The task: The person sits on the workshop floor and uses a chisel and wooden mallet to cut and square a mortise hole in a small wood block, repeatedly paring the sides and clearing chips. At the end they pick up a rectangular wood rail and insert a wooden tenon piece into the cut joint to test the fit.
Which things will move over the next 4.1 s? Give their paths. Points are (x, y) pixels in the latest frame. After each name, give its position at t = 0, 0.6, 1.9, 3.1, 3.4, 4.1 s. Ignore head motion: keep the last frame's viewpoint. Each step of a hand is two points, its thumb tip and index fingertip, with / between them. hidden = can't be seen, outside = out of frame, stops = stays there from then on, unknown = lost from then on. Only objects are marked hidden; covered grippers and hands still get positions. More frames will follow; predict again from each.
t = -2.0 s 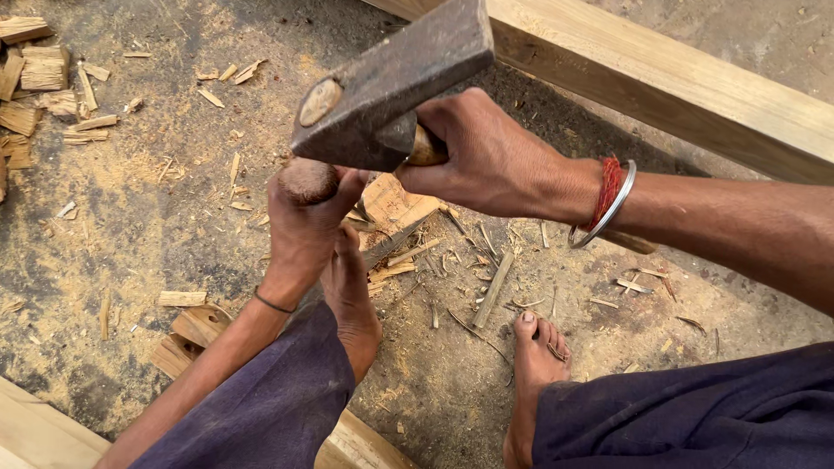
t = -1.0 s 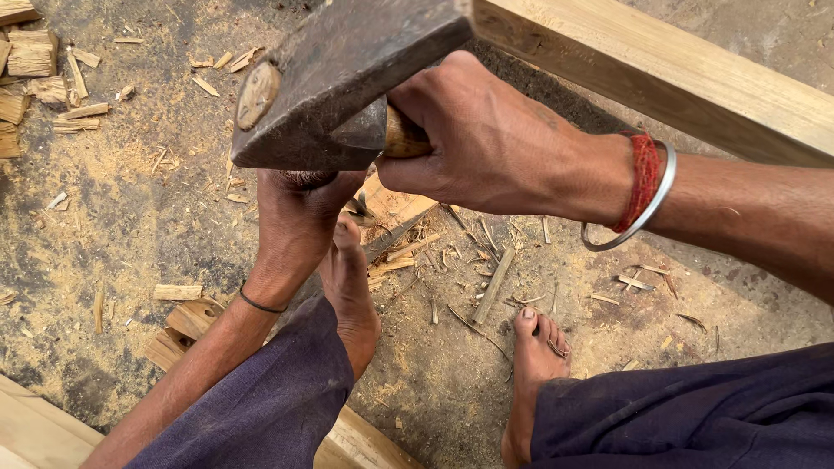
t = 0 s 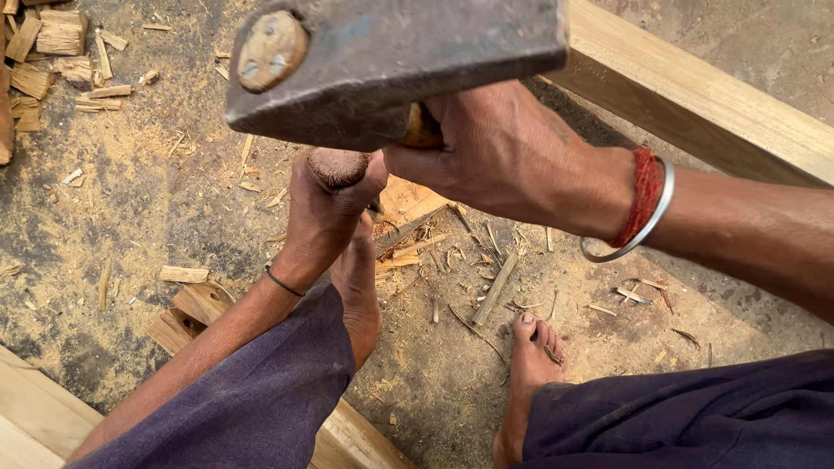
adze hammer with long wooden handle: (404, 85) (388, 139) (450, 96) (604, 154) (600, 192) (521, 163)
chisel with brown mushroomed handle: (340, 173) hidden (359, 177) (330, 161) (326, 154) (406, 106)
small wooden peg: hidden hidden hidden (380, 183) (380, 183) (366, 197)
left hand: (383, 168)/(373, 176) (383, 179)/(372, 158) (395, 178)/(383, 170) (382, 149)/(366, 159) (385, 143)/(368, 155) (380, 203)/(365, 186)
right hand: (397, 162)/(400, 120) (410, 173)/(419, 155) (426, 157)/(438, 137) (527, 189)/(554, 174) (543, 199)/(592, 194) (435, 154)/(442, 176)

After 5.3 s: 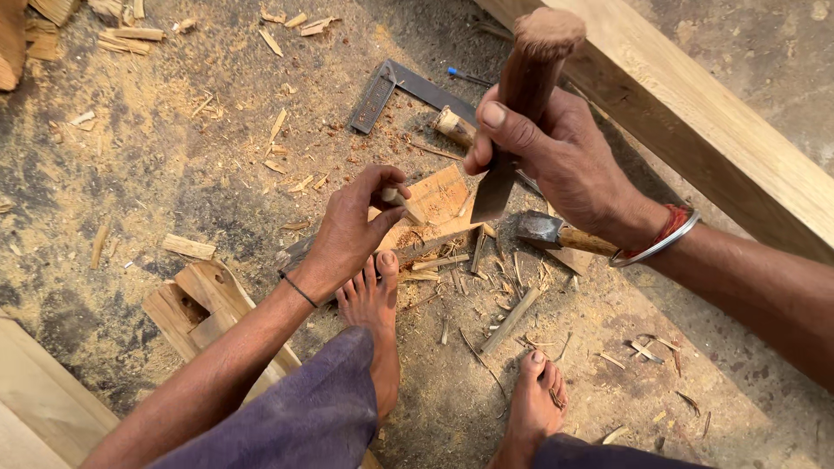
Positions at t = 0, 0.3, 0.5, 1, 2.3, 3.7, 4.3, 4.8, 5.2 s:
chisel with brown mushroomed handle: (517, 111) (472, 127) (468, 113) (487, 151) (517, 159) (475, 162) (538, 169) (465, 174) (465, 168)
left hand: (406, 206)/(402, 180) (394, 192)/(398, 174) (387, 187)/(398, 165) (386, 185)/(399, 167) (395, 186)/(405, 165) (396, 183)/(404, 161) (405, 180)/(411, 161) (397, 176)/(403, 160) (403, 178)/(410, 163)
right hand: (496, 113)/(483, 119) (436, 128)/(437, 131) (434, 116)/(447, 90) (470, 129)/(483, 149) (468, 167)/(484, 170) (446, 141)/(464, 151) (505, 195)/(510, 179) (455, 146)/(467, 157) (439, 153)/(449, 157)

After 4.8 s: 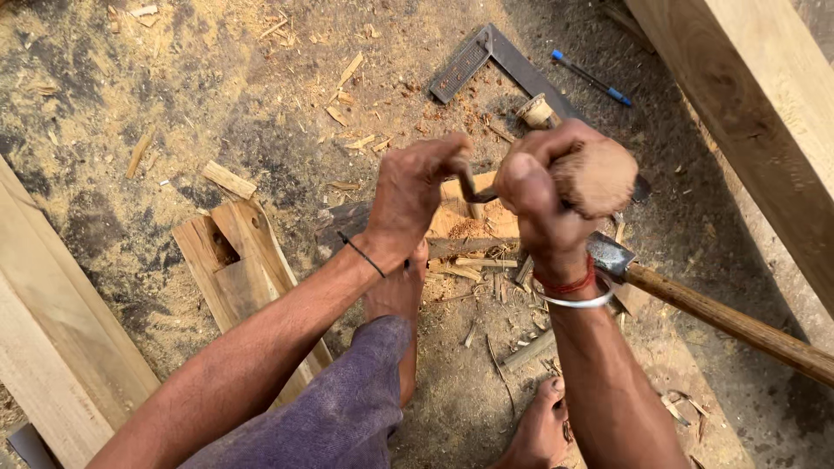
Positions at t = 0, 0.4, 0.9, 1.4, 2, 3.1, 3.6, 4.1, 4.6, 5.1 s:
chisel with brown mushroomed handle: (554, 185) (553, 176) (546, 194) (599, 191) (558, 190) (681, 197) (580, 177) (594, 174) (632, 182) (666, 180)
left hand: (459, 158)/(471, 143) (463, 162)/(477, 147) (456, 160)/(474, 133) (455, 157)/(468, 134) (484, 156)/(467, 150) (463, 158)/(480, 146) (463, 163)/(481, 145) (457, 164)/(472, 142) stops
right hand: (553, 151)/(562, 166) (529, 151)/(538, 159) (515, 155)/(522, 161) (548, 164)/(559, 175) (521, 165)/(529, 176) (602, 185)/(612, 184) (575, 154)/(585, 161) (571, 140)/(575, 157) (576, 158)/(584, 164) (618, 159)/(628, 165)

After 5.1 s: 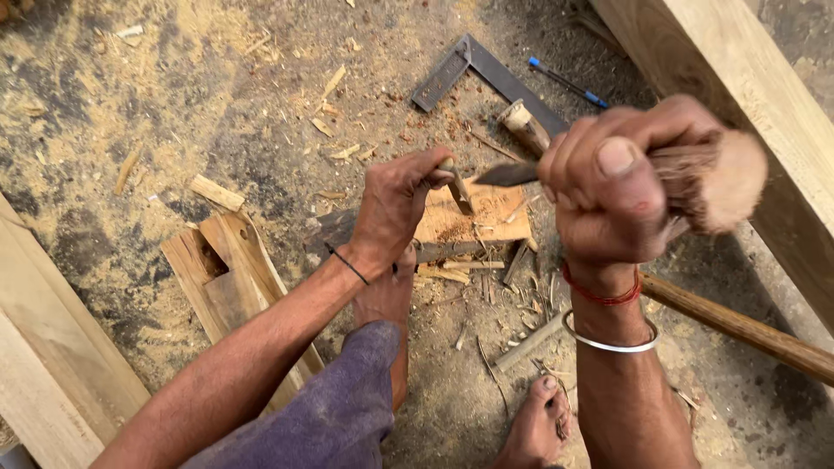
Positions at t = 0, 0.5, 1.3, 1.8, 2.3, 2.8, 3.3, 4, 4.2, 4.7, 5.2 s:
chisel with brown mushroomed handle: (639, 179) (628, 182) (643, 182) (622, 185) (544, 169) (572, 166) (578, 171) (523, 171) (555, 175) (588, 169) (629, 174)
right hand: (592, 160)/(602, 166) (569, 162)/(578, 168) (577, 157)/(590, 149) (578, 170)/(582, 171) (515, 134)/(524, 141) (551, 144)/(560, 156) (533, 152)/(545, 156) (486, 147)/(497, 140) (541, 166)/(542, 169) (562, 160)/(573, 168) (555, 156)/(568, 165)

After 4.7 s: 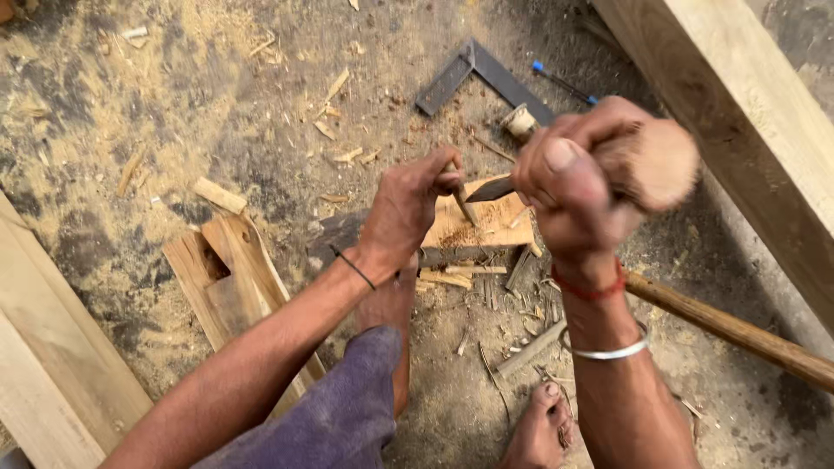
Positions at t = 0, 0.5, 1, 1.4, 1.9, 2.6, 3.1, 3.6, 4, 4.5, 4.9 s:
chisel with brown mushroomed handle: (593, 173) (635, 178) (602, 176) (637, 173) (540, 175) (632, 182) (594, 185) (532, 181) (542, 183) stops
left hand: (450, 172)/(461, 164) (434, 184)/(453, 170) (440, 175)/(452, 166) (439, 175)/(458, 165) (442, 170)/(458, 165) (439, 170)/(456, 162) (446, 174)/(456, 161) (437, 173)/(454, 149) (436, 173)/(448, 161) (435, 169)/(451, 150) (437, 176)/(453, 163)
right hand: (566, 163)/(578, 172) (561, 159)/(573, 169) (549, 160)/(567, 162) (549, 163)/(561, 163) (489, 153)/(517, 132) (574, 176)/(585, 169) (543, 160)/(557, 156) (509, 150)/(520, 136) (515, 144)/(525, 155) (509, 158)/(523, 159) (512, 149)/(520, 159)

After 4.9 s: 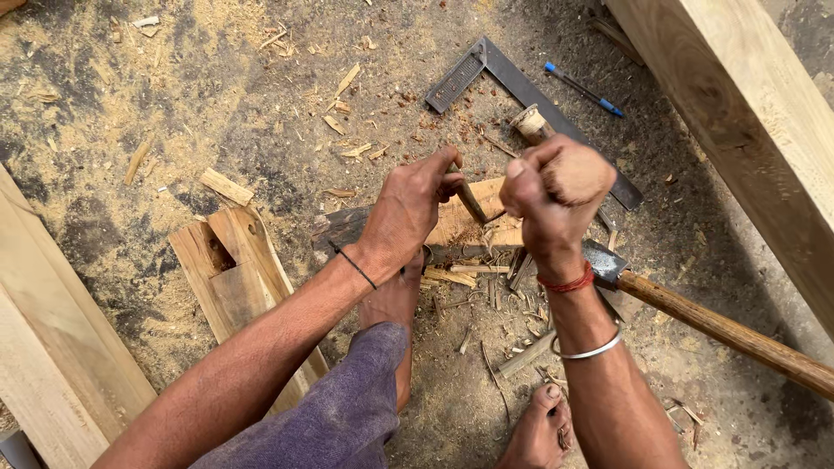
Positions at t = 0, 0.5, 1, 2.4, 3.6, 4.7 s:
chisel with brown mushroomed handle: (551, 186) (582, 176) (642, 193) (543, 194) (557, 194) (602, 201)
left hand: (444, 175)/(461, 163) (444, 183)/(459, 170) (446, 181)/(464, 171) (438, 197)/(465, 178) (440, 190)/(469, 166) (455, 184)/(472, 167)
right hand: (521, 151)/(529, 161) (548, 160)/(558, 173) (575, 180)/(585, 186) (515, 175)/(522, 189) (530, 174)/(537, 185) (584, 180)/(588, 193)

